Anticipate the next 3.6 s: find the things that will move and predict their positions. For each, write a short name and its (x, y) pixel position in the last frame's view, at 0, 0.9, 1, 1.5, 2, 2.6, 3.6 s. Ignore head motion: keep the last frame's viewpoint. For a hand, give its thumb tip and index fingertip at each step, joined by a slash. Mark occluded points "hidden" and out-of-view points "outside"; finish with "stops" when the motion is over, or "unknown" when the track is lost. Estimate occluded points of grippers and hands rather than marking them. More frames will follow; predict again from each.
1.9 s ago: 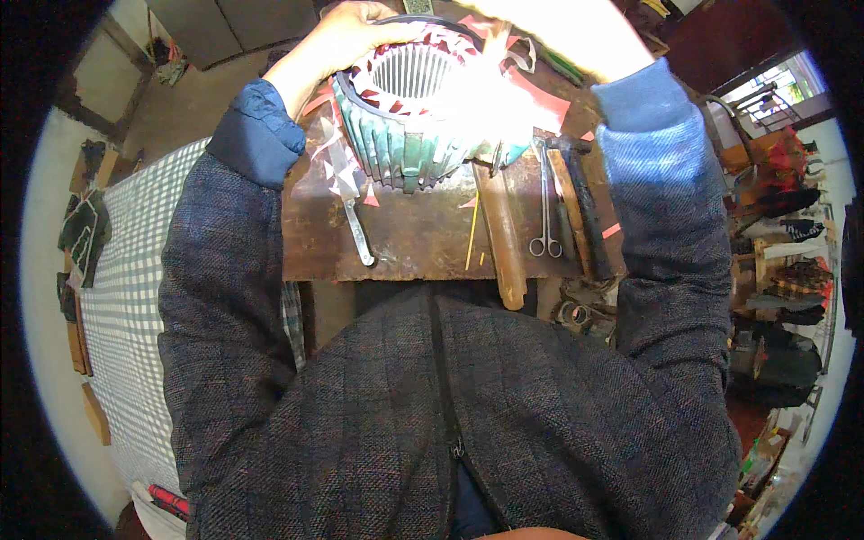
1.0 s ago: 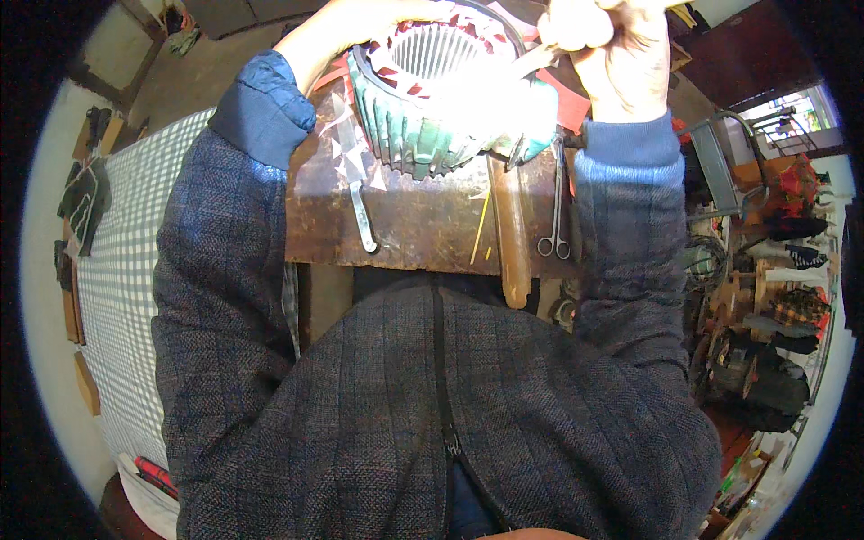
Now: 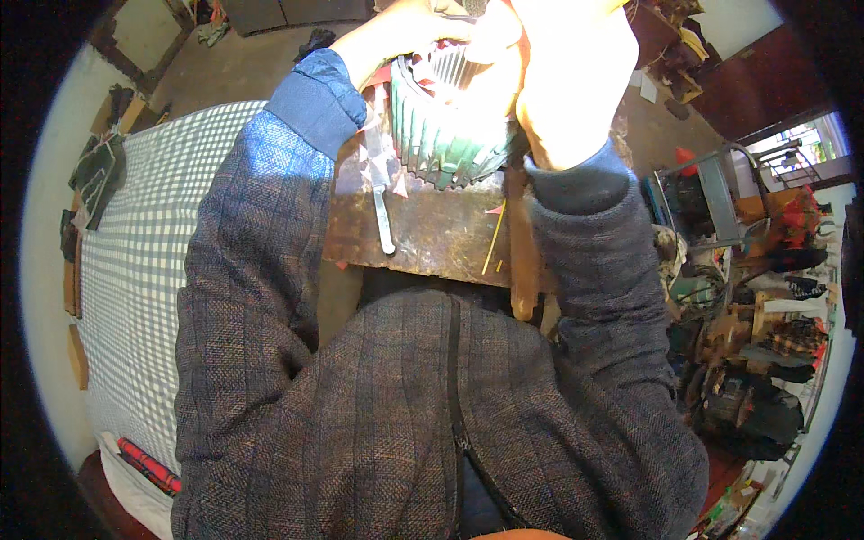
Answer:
green electric motor stator housing: (452, 108) (458, 109) (453, 110) (450, 113) (456, 113) (457, 115) (473, 107)
pale flat bamboo stick: (543, 30) (448, 9) outside outside outside (398, 27) (640, 59)
left hand: (473, 29)/(480, 30) (409, 36)/(422, 32) (417, 44)/(423, 35) (426, 53)/(422, 34) (424, 59)/(423, 42) (436, 58)/(430, 46) (363, 51)/(359, 36)

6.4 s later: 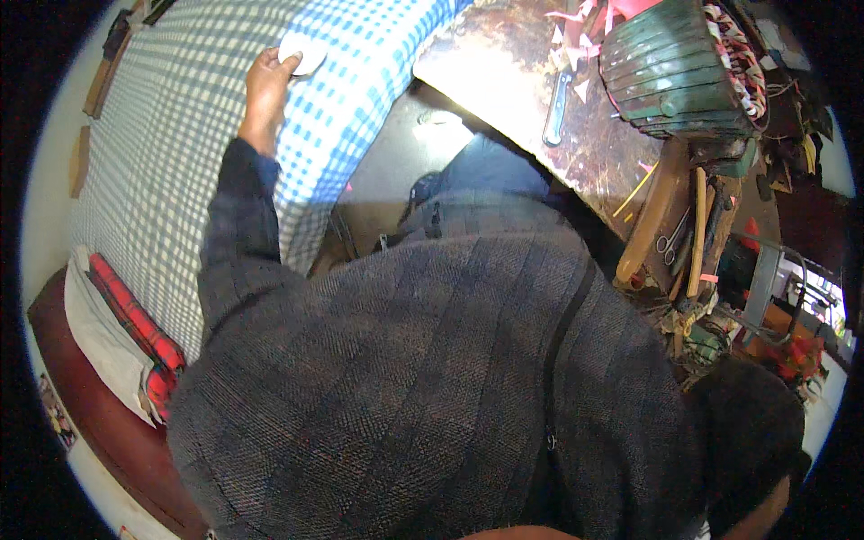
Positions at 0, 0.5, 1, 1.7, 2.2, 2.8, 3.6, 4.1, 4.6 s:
green electric motor stator housing: (682, 74) (682, 74) (682, 74) (682, 74) (682, 74) (682, 74) (666, 60) (701, 81) (649, 95)
bitten pale yellow snack slice: (302, 54) (589, 419) (625, 473) (276, 65) (273, 75) stops
thick brown wooden stick: (652, 213) (652, 213) (652, 213) (655, 210) (688, 199) (705, 187) hidden hidden hidden
left hand: (300, 55)/(293, 49) (639, 415)/(651, 417) (648, 485)/(740, 454) (272, 65)/(271, 64) (424, 24)/outside (538, 58)/(562, 32) (709, 25)/outside (707, 31)/outside (601, 30)/outside

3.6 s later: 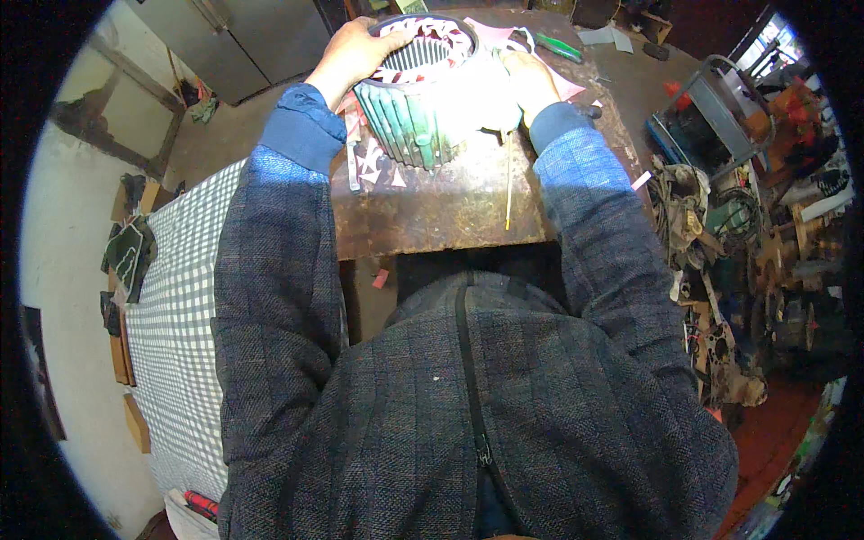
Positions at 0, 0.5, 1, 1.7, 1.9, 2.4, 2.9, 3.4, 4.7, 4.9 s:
green electric motor stator housing: (427, 92) (419, 93) (383, 159) (381, 221) (401, 221) (390, 181) (380, 170) (386, 178) (417, 194) (424, 193)
left hand: (408, 37)/(377, 26) (379, 64)/(356, 41) (326, 163)/(286, 136) (359, 237)/(313, 217) (364, 216)/(327, 190) (344, 173)/(317, 152) (352, 148)/(337, 114) (343, 197)/(325, 193) (373, 221)/(344, 206) (386, 230)/(356, 210)
right hand: (494, 58)/(492, 62) (492, 88)/(488, 72) (483, 124)/(474, 101) (457, 236)/(464, 206) (455, 263)/(467, 228) (404, 216)/(392, 186) (384, 234)/(381, 191) (422, 172)/(395, 131) (473, 153)/(466, 131) (487, 152)/(486, 138)

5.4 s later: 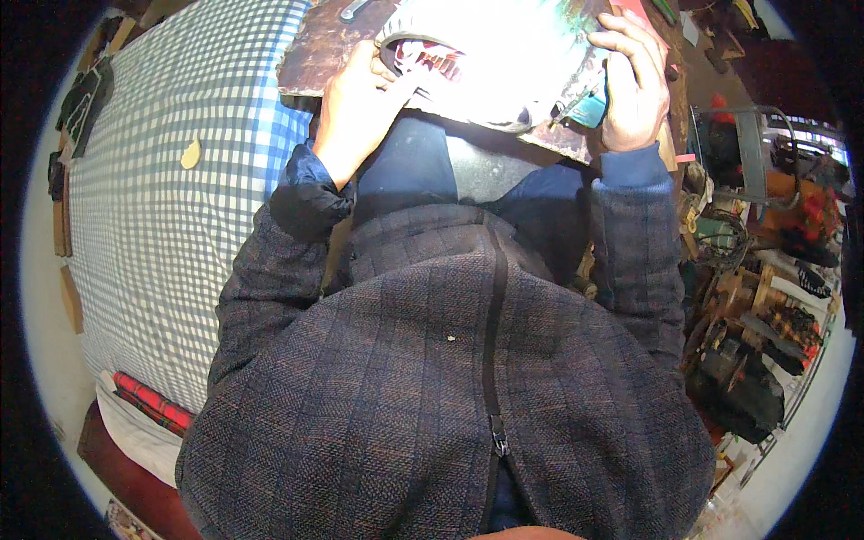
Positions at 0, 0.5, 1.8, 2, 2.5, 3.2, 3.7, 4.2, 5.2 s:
green electric motor stator housing: (489, 57) (501, 46) (499, 28) (493, 24) (515, 26) (520, 38) (517, 40) (521, 36) (519, 29)
left hand: (415, 78)/(389, 65) (399, 51)/(378, 11) (501, 127)/(519, 91) (499, 124)/(516, 86) (444, 70)/(461, 42) (391, 44)/(398, 22) (389, 38)/(399, 28) (426, 89)/(405, 45) (449, 140)/(409, 78)
right hand: (614, 54)/(596, 40) (540, 116)/(590, 69) (614, 86)/(608, 50) (613, 84)/(604, 47) (530, 101)/(568, 67) (646, 70)/(630, 62) (645, 74)/(625, 61) (649, 74)/(636, 72) (649, 78)/(637, 71)

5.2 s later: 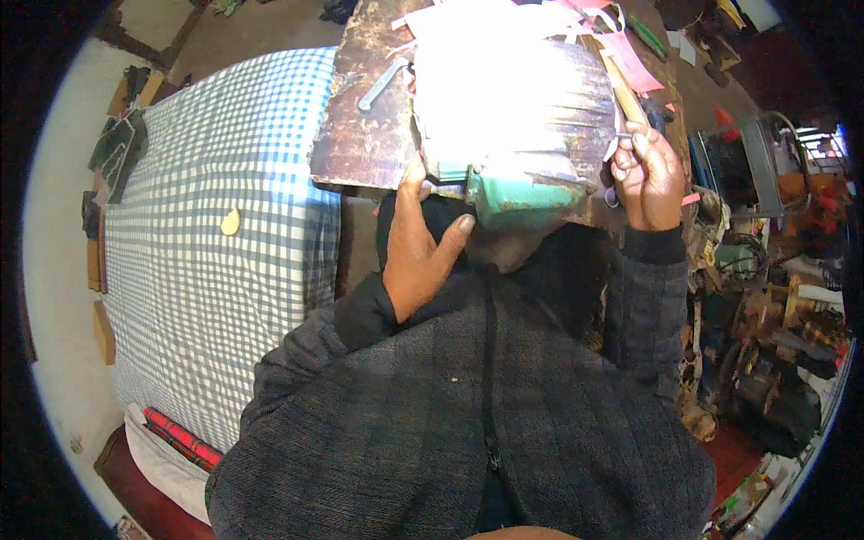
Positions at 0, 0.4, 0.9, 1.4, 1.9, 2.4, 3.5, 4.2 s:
left hand: (463, 222)/(423, 168) (463, 218)/(422, 162) (467, 216)/(428, 158) (449, 216)/(421, 169) (421, 196)/(400, 155) (411, 191)/(392, 140) (418, 197)/(390, 145) (420, 198)/(393, 146)
right hand: (640, 133)/(628, 128) (637, 133)/(625, 139) (642, 133)/(629, 131) (630, 144)/(618, 125) (617, 126)/(611, 139) (610, 131)/(604, 139) (628, 141)/(622, 137) (636, 143)/(618, 135)

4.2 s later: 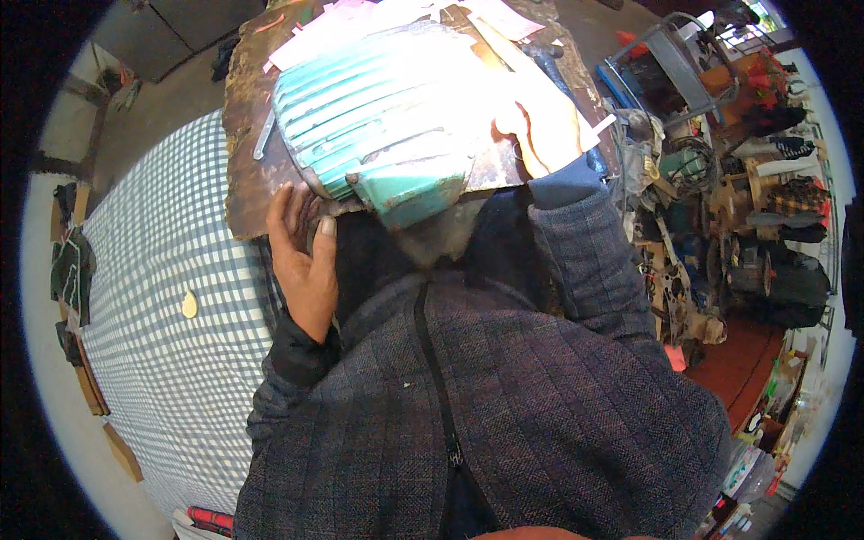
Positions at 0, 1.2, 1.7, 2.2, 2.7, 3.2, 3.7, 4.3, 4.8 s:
left hand: (327, 223)/(288, 185) (372, 206)/(304, 160) (374, 233)/(342, 199) (354, 234)/(358, 214) (317, 225)/(316, 214) (293, 186)/(288, 168) (283, 178)/(289, 164) (285, 177)/(282, 163) (286, 178)/(281, 158)
right hand: (521, 89)/(501, 89) (521, 79)/(516, 85) (402, 168)/(399, 147) (373, 217)/(369, 195) (376, 210)/(369, 178) (395, 159)/(373, 142) (386, 169)/(374, 147) (382, 177)/(375, 154) (378, 167)/(372, 151)

